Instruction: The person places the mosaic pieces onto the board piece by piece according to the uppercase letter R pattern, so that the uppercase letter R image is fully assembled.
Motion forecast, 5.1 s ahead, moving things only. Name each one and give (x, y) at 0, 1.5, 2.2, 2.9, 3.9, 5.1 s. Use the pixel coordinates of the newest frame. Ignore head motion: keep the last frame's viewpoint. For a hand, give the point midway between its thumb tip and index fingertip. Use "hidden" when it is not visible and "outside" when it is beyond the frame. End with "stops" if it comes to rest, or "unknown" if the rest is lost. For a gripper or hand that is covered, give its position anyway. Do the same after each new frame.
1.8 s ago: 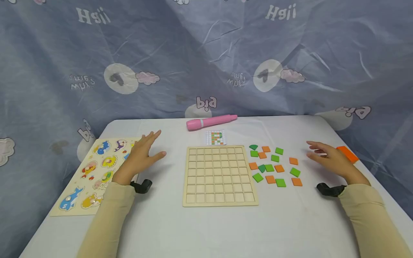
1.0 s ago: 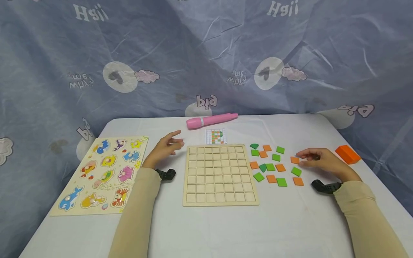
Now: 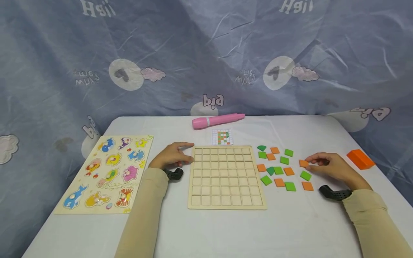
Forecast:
orange square tile: (304, 163) (298, 159) (271, 152) (250, 151) (223, 153) (214, 158)
right hand: (311, 164) (305, 160) (278, 152) (258, 151) (229, 154) (220, 158)

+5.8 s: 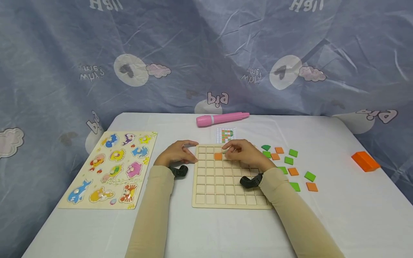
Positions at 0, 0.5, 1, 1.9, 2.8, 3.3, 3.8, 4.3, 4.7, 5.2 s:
light green square tile: (296, 186) (296, 186) (296, 186) (296, 186) (296, 186) (296, 186) (296, 188) (298, 181) (292, 178) (267, 167)
right hand: (230, 153) (252, 153) (280, 160) (303, 175) (305, 183) (304, 187) (306, 189) (307, 184) (301, 179) (277, 168)

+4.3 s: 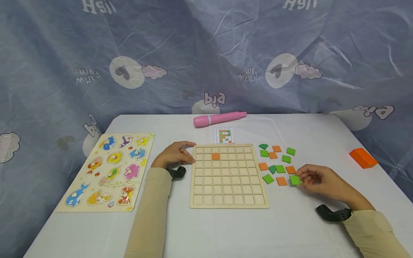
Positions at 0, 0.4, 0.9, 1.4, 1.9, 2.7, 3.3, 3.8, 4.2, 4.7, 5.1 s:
light green square tile: (295, 180) (289, 176) (264, 166) (245, 157) (232, 154) (224, 156) stops
right hand: (304, 182) (298, 177) (274, 167) (253, 158) (238, 155) (230, 156) (231, 156) (253, 155) (286, 161) (315, 171) (319, 172)

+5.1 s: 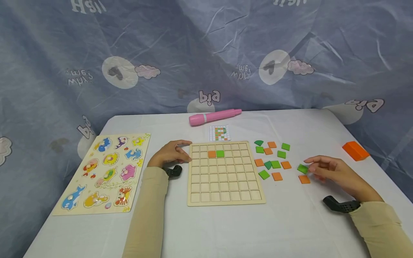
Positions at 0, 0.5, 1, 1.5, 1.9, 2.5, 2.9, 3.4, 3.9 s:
orange square tile: (305, 179) (305, 179) (305, 179) (305, 178) (297, 173) (267, 161) (250, 157) (236, 152) (229, 152)
right hand: (312, 167) (317, 178) (314, 181) (314, 179) (306, 173) (274, 162) (257, 158) (243, 152) (235, 152)

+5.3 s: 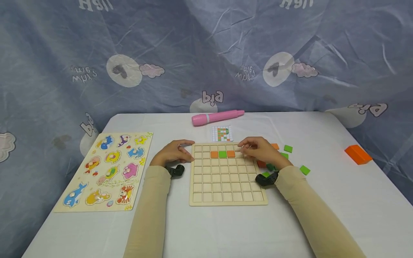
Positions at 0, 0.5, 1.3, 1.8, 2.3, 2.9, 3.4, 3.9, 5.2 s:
dark green quarter-circle tile: (270, 167) (270, 167) (270, 167) (270, 167) (271, 164) (273, 159) (259, 154) (247, 152) (238, 154)
right hand: (245, 149) (267, 154) (276, 162) (276, 168) (277, 167) (278, 161) (266, 156) (253, 154) (245, 155)

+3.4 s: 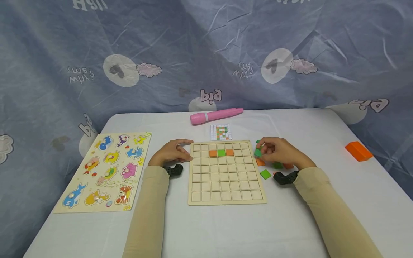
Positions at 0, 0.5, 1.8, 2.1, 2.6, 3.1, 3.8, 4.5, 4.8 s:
dark green quarter-circle tile: (257, 153) (246, 151) (237, 153) stops
right hand: (265, 155) (252, 153) (244, 153) (246, 151) (263, 155) (276, 163) (274, 171) (274, 175) (274, 174)

